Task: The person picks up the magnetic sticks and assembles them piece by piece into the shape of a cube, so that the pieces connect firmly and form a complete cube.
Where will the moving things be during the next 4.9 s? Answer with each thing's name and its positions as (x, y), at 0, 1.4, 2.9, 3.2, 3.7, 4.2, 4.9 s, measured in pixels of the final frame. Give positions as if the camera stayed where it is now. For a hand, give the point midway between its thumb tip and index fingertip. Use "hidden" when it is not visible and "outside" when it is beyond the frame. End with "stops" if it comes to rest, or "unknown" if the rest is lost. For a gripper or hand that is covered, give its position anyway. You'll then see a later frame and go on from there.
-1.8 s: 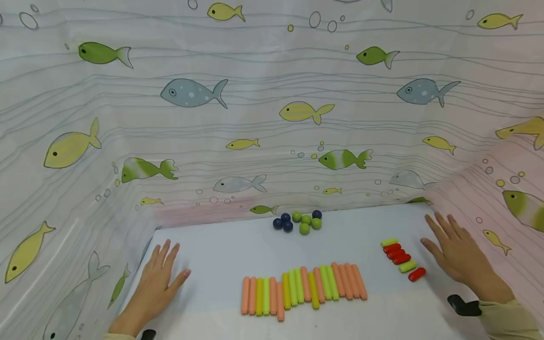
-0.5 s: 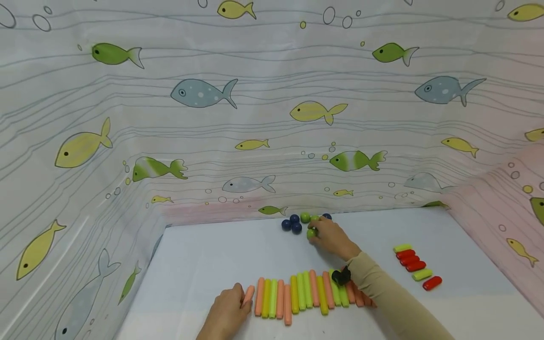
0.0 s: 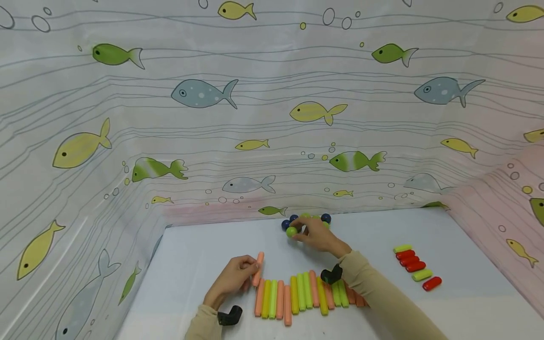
long pink magnetic stick: (258, 269) (264, 253) (264, 254) stops
long pink magnetic stick: (259, 297) (259, 297) (287, 242) (285, 240) (285, 237) stops
green magnetic ball: (292, 231) (264, 235) stops
left hand: (256, 270) (259, 254) (259, 254) (260, 255) (262, 255) (258, 243) (264, 239)
right hand: (287, 234) (268, 255) (293, 239) (291, 239) (291, 236) (290, 237) (293, 233)

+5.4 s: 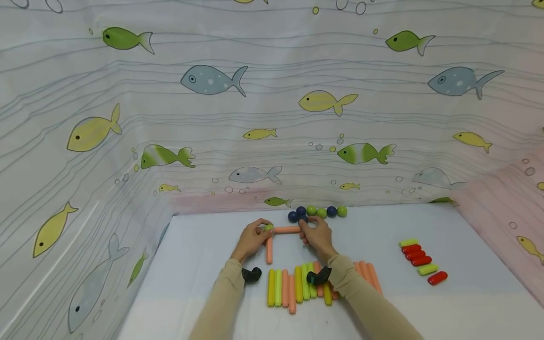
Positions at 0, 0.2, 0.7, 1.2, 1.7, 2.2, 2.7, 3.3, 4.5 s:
long pink magnetic stick: (287, 230) (287, 230) (287, 230) (287, 230) (287, 230) (287, 230) (287, 230) (287, 230) (265, 239)
long yellow magnetic stick: (271, 288) (271, 288) (271, 288) (271, 288) (271, 288) (272, 277) (307, 241) (310, 241) (291, 229)
green magnetic ball: (269, 228) (269, 227) (268, 227) (267, 226) (267, 227) (266, 227) (267, 227) (267, 227) (255, 254)
dark blue magnetic ball: (303, 220) (305, 221) (304, 225) (304, 224) (304, 224) (304, 224) (304, 224) (304, 224) (274, 224)
left hand: (268, 229) (269, 229) (268, 228) (267, 227) (267, 227) (267, 227) (267, 228) (267, 228) (251, 253)
right hand: (300, 221) (302, 222) (302, 225) (292, 238) (268, 280) (269, 278) (302, 243) (307, 239) (294, 232)

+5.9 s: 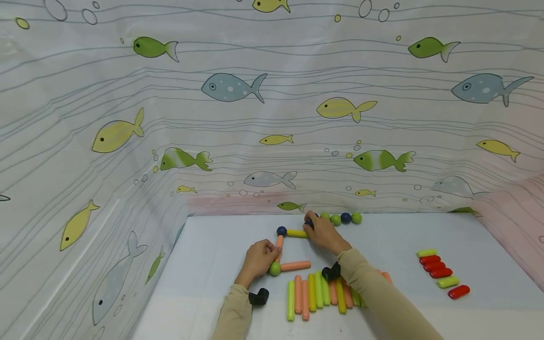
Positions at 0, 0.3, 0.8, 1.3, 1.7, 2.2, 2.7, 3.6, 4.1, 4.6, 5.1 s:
long lime magnetic stick: (292, 300) (292, 300) (292, 300) (292, 300) (292, 300) (292, 300) (292, 300) (319, 258) (318, 251) (317, 244) (317, 244)
dark blue magnetic ball: (309, 222) (317, 230) (313, 232) (312, 227) (311, 229) (316, 234) (316, 229) stops
left hand: (273, 252) (272, 252) (272, 252) (272, 252) (272, 252) (273, 251) (277, 254) (281, 269) stops
right hand: (299, 225) (308, 231) (304, 239) (304, 231) (303, 232) (308, 231) (284, 295) (315, 263) (315, 253) (332, 232) (340, 217)

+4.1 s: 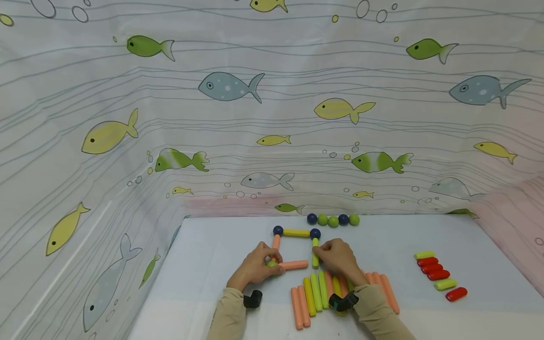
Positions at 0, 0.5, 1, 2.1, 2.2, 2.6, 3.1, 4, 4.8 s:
long lime magnetic stick: (316, 292) (316, 292) (316, 292) (316, 292) (316, 292) (316, 292) (316, 292) (321, 274) (299, 246)
long lime magnetic stick: (323, 290) (323, 290) (323, 290) (323, 290) (323, 290) (323, 290) (323, 290) (333, 304) (335, 308)
dark blue magnetic ball: (343, 219) (343, 219) (344, 220) (313, 263) (313, 263) (312, 262) (313, 261) (318, 260) (318, 260)
right hand: (313, 255) (329, 234) (337, 219) (306, 267) (306, 266) (304, 264) (306, 263) (312, 270) (301, 233)

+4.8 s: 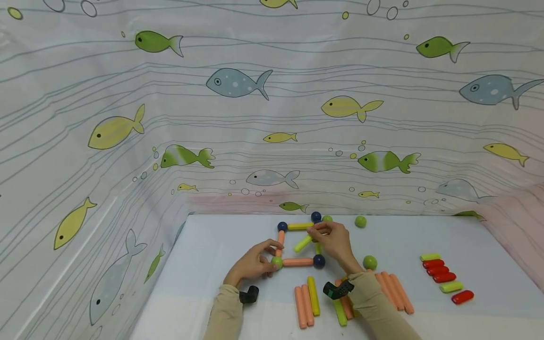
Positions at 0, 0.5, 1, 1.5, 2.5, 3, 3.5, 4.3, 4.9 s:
short lime magnetic stick: (431, 257) (431, 257) (431, 257) (392, 246) (327, 228) (311, 231) stops
left hand: (277, 259) (280, 259) (288, 253) stops
right hand: (306, 231) (293, 235) (337, 228) unknown

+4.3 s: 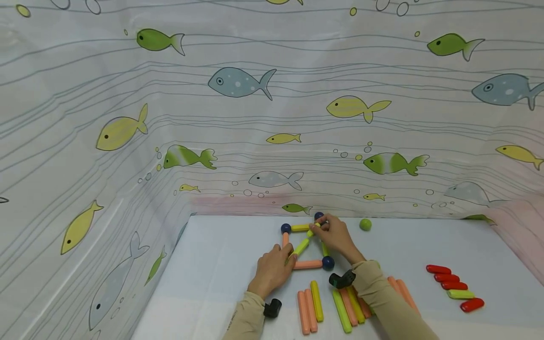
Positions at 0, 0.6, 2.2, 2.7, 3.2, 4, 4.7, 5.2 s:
long pink magnetic stick: (380, 290) (380, 290) (380, 290) (380, 290) (380, 290) (382, 292) (325, 242) (286, 248)
right hand: (309, 227) (310, 227) (348, 239) (360, 266) (359, 261) (369, 286) (320, 237) (281, 245)

